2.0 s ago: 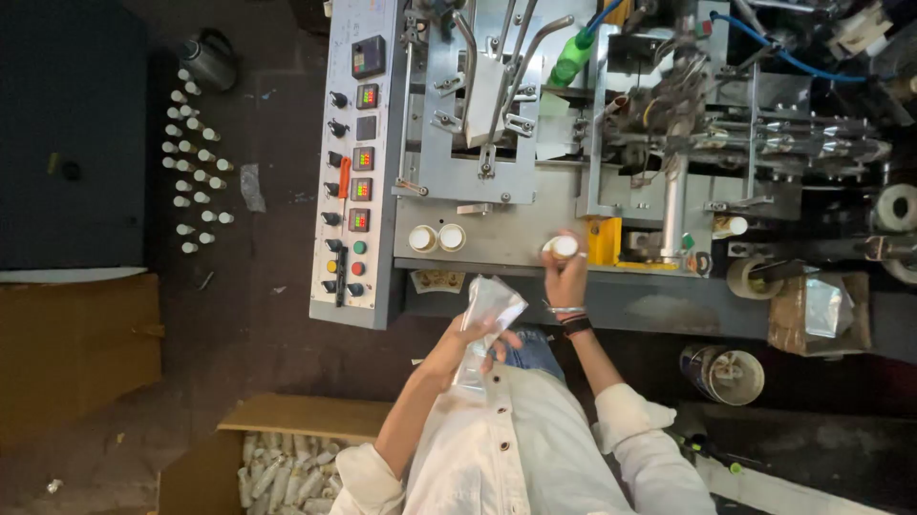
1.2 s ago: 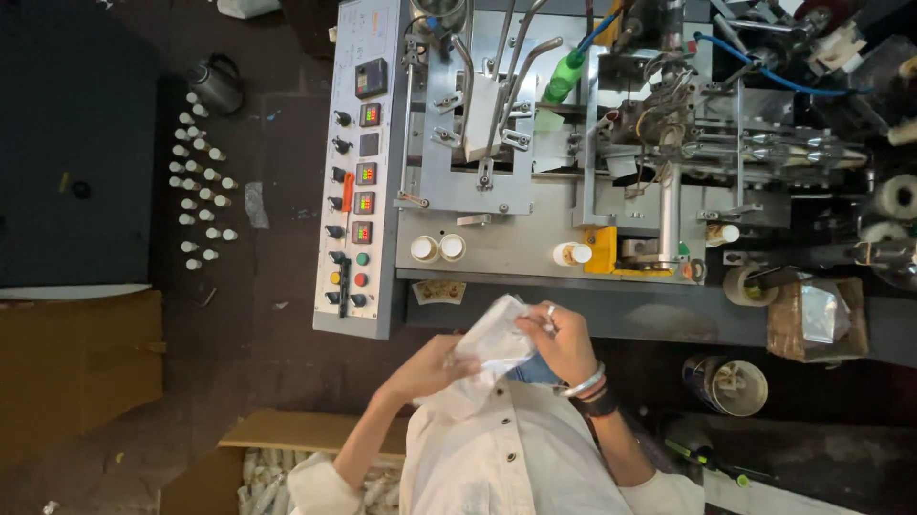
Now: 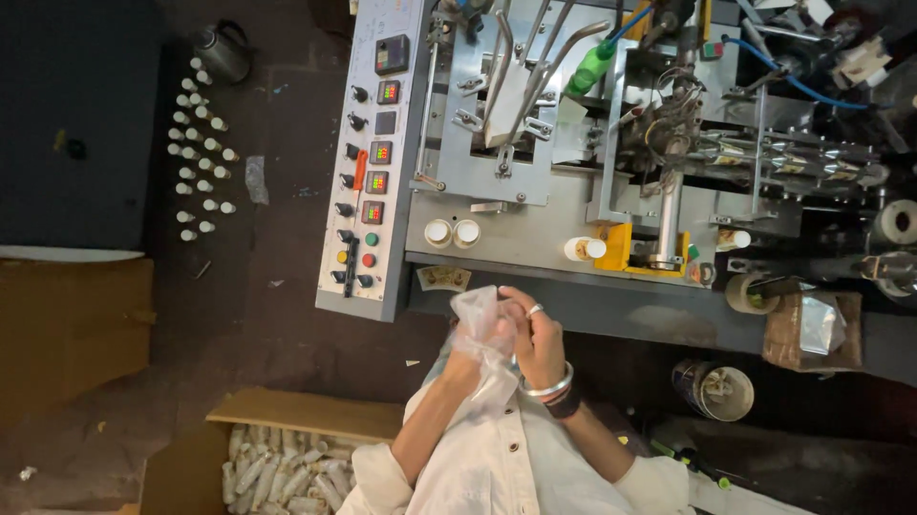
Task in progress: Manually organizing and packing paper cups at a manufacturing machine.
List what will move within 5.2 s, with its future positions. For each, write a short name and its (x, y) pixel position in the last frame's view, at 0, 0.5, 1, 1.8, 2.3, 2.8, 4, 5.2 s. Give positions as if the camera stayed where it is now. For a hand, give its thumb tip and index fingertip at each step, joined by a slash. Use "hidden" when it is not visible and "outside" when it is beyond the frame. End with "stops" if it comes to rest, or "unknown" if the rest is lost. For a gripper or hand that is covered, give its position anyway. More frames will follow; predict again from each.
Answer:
bundle of clear plastic sleeves: (473, 315) (447, 311) (428, 277) (460, 297) (447, 332) hidden (498, 349) (391, 325)
stack of paper cups: (466, 233) (466, 233) (466, 233) (438, 385) (465, 390) hidden hidden hidden
stack of paper cups: (732, 240) (732, 240) (732, 240) (732, 240) (732, 240) (732, 240) (635, 332) (497, 268)
clear plastic sleeve: (491, 365) (472, 365) (471, 313) (442, 379) (468, 384) hidden hidden hidden
left hand: (502, 321)/(507, 311) (458, 306)/(470, 320) (453, 285)/(455, 281) (480, 315)/(480, 313) (464, 353)/(464, 340) unknown
right hand: (515, 305)/(507, 290) (510, 311)/(508, 330) (490, 281)/(483, 287) (476, 327)/(463, 339) (484, 330)/(484, 306) (702, 310)/(710, 305) (614, 322)/(630, 308) (466, 293)/(486, 269)

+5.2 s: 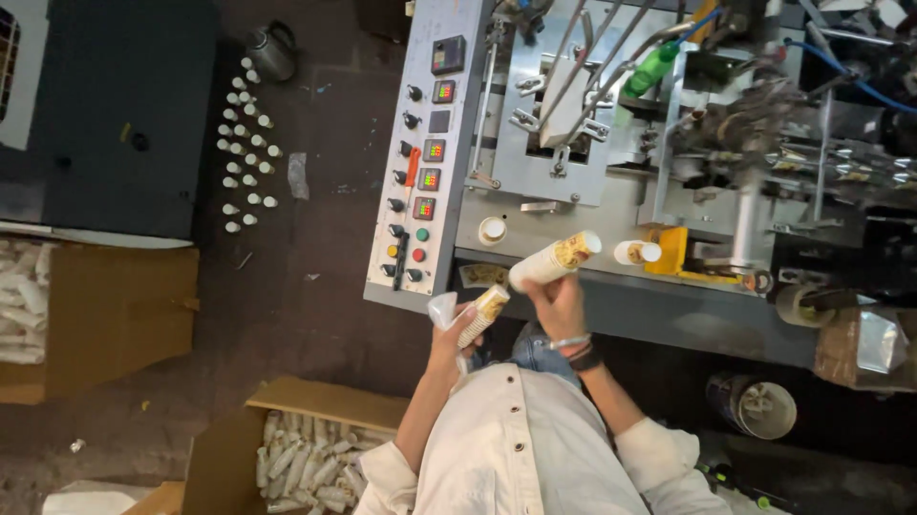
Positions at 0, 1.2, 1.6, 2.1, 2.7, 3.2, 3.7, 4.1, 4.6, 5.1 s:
bundle of clear plastic sleeves: (444, 313) (488, 311) (442, 300) (473, 302) (453, 301) (450, 299) (471, 296) (468, 298) (497, 301) (519, 315)
stack of paper cups: (638, 253) (638, 253) (637, 249) (524, 291) (559, 257) (540, 235) stops
stack of paper cups: (555, 260) (517, 229) stops
short stack of paper cups: (483, 313) (529, 310) (659, 247) (578, 269) (481, 296) (485, 296) (503, 295) (498, 298) (607, 256) (636, 242)
left hand: (473, 312)/(477, 305) (495, 299)/(520, 307) (456, 289)/(468, 289) (482, 290)/(502, 287) (468, 291)/(483, 293) (471, 295)/(481, 286) (487, 287)/(506, 293) (481, 289)/(504, 288) (525, 312)/(517, 285) (534, 335)/(519, 287)
right hand: (522, 285)/(541, 261) (519, 321)/(534, 291) (629, 245)/(654, 243) (520, 305)/(537, 270) (534, 269)/(548, 252) (533, 259)/(556, 236) (555, 254)/(579, 231) (528, 266)/(577, 236) (588, 255)/(619, 246) (531, 312)/(527, 308)

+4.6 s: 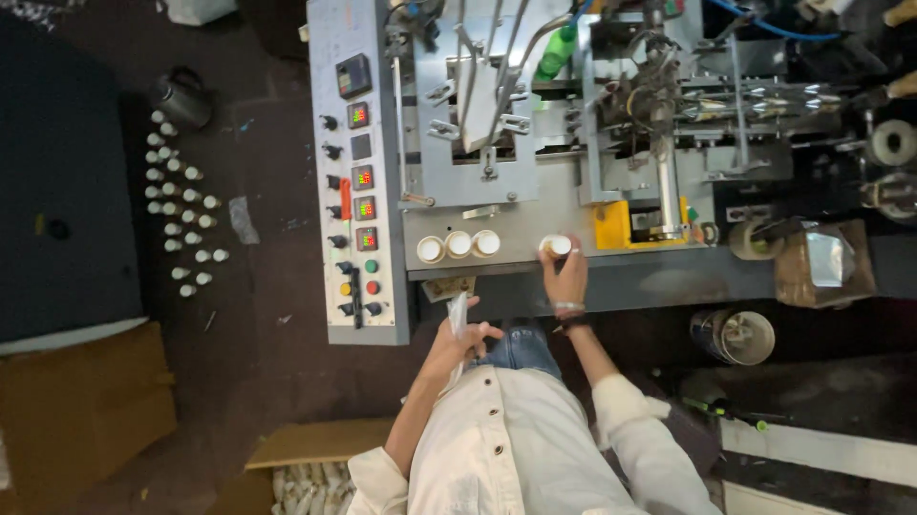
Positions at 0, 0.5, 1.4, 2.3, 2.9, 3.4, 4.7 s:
bundle of clear plastic sleeves: (457, 320) (481, 330) (434, 342) (477, 329) (442, 282) (477, 308) (390, 409)
stack of paper cups: (486, 243) (486, 243) (486, 243) (486, 243) (486, 243) (481, 389) (439, 450)
short stack of paper cups: (556, 248) (576, 230) stops
clear plastic sleeve: hidden hidden (498, 330) (530, 357) (504, 296) (486, 384) (437, 444)
left hand: (486, 326)/(474, 298) (500, 346)/(476, 301) (456, 346)/(464, 349) (495, 346)/(496, 330) (473, 268)/(473, 265) (499, 326)/(503, 327) (411, 416)/(406, 412)
right hand: (537, 252)/(565, 235) (492, 324)/(488, 321) (539, 295)/(526, 293) (515, 342)/(514, 345) (495, 231)/(494, 229) (503, 331)/(494, 336) (430, 420)/(428, 401)

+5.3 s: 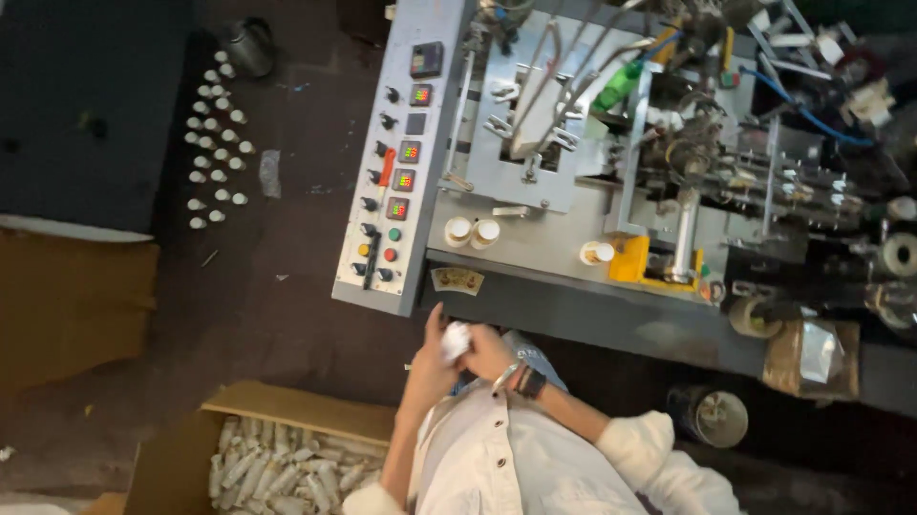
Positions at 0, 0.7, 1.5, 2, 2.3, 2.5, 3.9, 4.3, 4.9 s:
bundle of clear plastic sleeves: (456, 342) (458, 319) (443, 302) (436, 292) (440, 264) (447, 285) (372, 401) (519, 372) (502, 362)
stack of paper cups: (484, 233) (484, 233) (484, 233) (484, 233) (484, 233) (489, 271) hidden hidden hidden
clear plastic sleeve: hidden (501, 345) (476, 330) (478, 317) (483, 247) (489, 280) hidden hidden hidden
left hand: (459, 358)/(434, 308) (466, 339)/(474, 334) (473, 322)/(475, 316) (473, 312)/(477, 303) (474, 258)/(470, 256) (470, 276)/(472, 276) (401, 391)/(399, 384) (520, 372)/(530, 348) (520, 339)/(519, 354)
right hand: (455, 356)/(449, 339) (526, 314)/(518, 323) (508, 319)/(504, 333) (506, 311)/(501, 310) (504, 226)/(501, 217) (495, 255)/(496, 250) (560, 358)/(564, 345) (769, 362)/(774, 361) outside

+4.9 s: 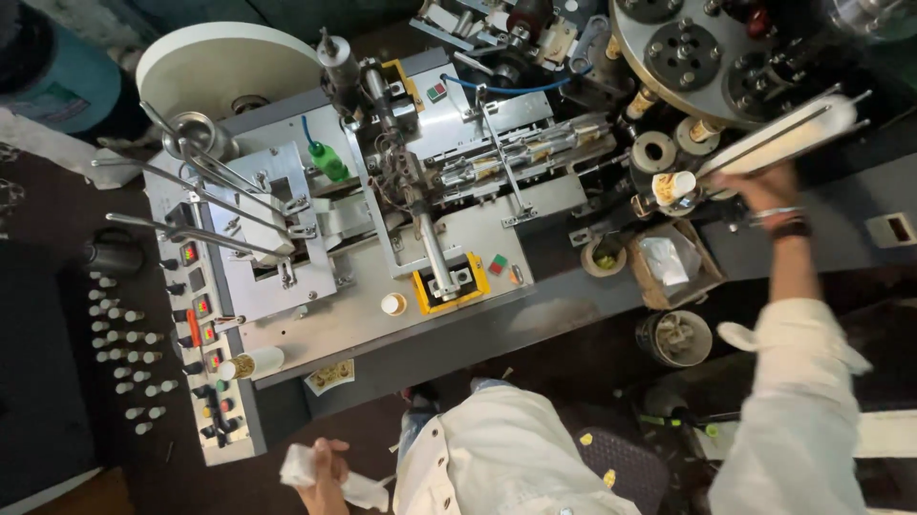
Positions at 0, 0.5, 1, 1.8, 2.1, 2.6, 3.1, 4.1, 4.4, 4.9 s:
bundle of clear plastic sleeves: (312, 471) (359, 404) (280, 428) (214, 484) (187, 499) (178, 493) (194, 481) (233, 457) (231, 461) (252, 454)
short stack of paper cups: (393, 305) (393, 305) (393, 305) (393, 305) (393, 305) (393, 305) (393, 305) (380, 315) (353, 327) (304, 346)
long stack of paper cups: (781, 139) (808, 157) (364, 386) (256, 418) (282, 353) (256, 368) (265, 358) stops
left hand: (323, 438)/(336, 449) (381, 389)/(387, 384) (301, 407)/(299, 385) (237, 476)/(244, 440) (209, 483)/(214, 456) (197, 479)/(203, 455) (209, 469)/(222, 443) (252, 452)/(262, 431) (238, 477)/(248, 447) (259, 462)/(268, 464)
right hand: (718, 181)/(738, 149) (685, 199)/(707, 173) (399, 395)/(405, 334) (257, 426)/(271, 397) (270, 377)/(284, 353) (240, 390)/(246, 355) (214, 395)/(224, 362) (343, 326)/(368, 308) (322, 344)/(338, 320) (295, 373)/(310, 338)

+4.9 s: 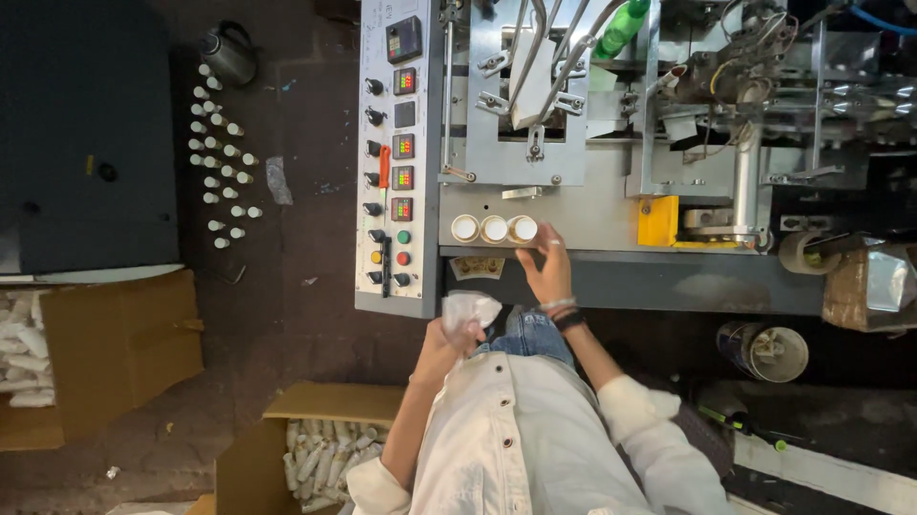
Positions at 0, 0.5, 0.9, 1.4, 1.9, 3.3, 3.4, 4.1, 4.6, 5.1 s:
bundle of clear plastic sleeves: (467, 318) (529, 325) (541, 309) (608, 318) (692, 289) (441, 315) (441, 313) (537, 291) (572, 297) (527, 296)
short stack of paper cups: hidden outside outside outside hidden (477, 303) (479, 302) (632, 223) stops
left hand: (476, 328)/(479, 332) (543, 334)/(536, 342) (571, 340)/(559, 316) (635, 330)/(627, 329) (721, 301)/(714, 300) (457, 303)/(470, 291) (458, 302)/(472, 289) (552, 311)/(515, 269) (585, 319)/(576, 312) (557, 299)/(564, 307)
right hand: (518, 253)/(542, 223) (542, 313)/(542, 309) (762, 299)/(758, 292) outside outside (516, 244)/(541, 199) (522, 256)/(557, 207) (610, 242)/(665, 207) (594, 303)/(599, 296) (597, 310)/(592, 308)

